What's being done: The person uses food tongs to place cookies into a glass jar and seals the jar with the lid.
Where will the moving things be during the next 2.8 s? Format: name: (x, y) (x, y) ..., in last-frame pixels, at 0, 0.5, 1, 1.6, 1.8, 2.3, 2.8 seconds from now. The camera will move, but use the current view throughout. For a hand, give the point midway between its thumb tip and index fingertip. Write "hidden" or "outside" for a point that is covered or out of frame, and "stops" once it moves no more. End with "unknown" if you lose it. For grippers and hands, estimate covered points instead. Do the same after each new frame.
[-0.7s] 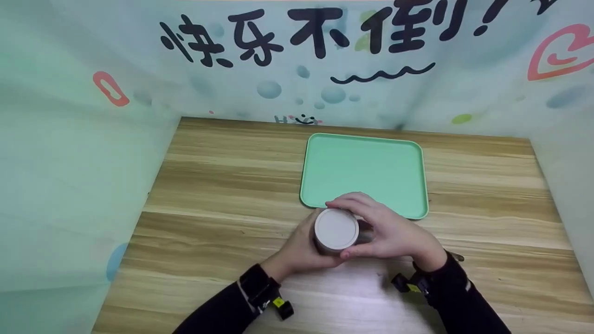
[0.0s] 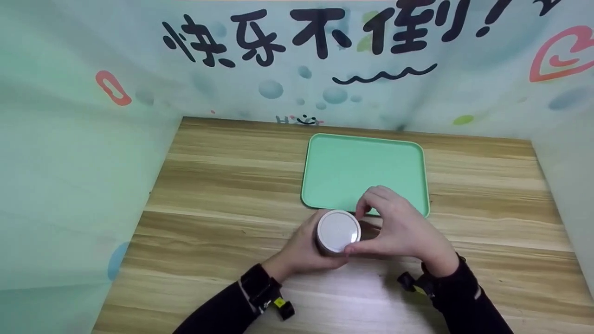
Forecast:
right hand: (350, 229) (331, 234) (326, 227) (328, 231) (326, 229) (325, 222) (326, 222)

